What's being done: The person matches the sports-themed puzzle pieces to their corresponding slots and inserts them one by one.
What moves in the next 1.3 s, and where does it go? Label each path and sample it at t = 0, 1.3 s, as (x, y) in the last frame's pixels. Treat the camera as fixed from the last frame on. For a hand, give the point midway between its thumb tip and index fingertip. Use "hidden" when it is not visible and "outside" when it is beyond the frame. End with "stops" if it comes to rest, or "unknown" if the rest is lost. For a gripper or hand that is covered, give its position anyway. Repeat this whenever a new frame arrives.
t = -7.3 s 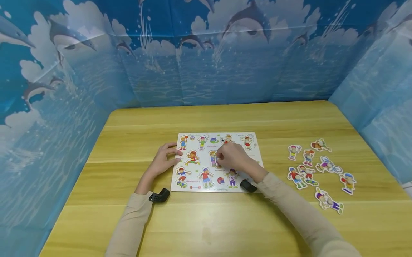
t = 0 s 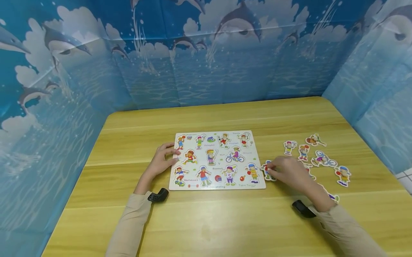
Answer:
roller skater puzzle piece: (268, 170) (238, 169)
right hand: (275, 170) (242, 169)

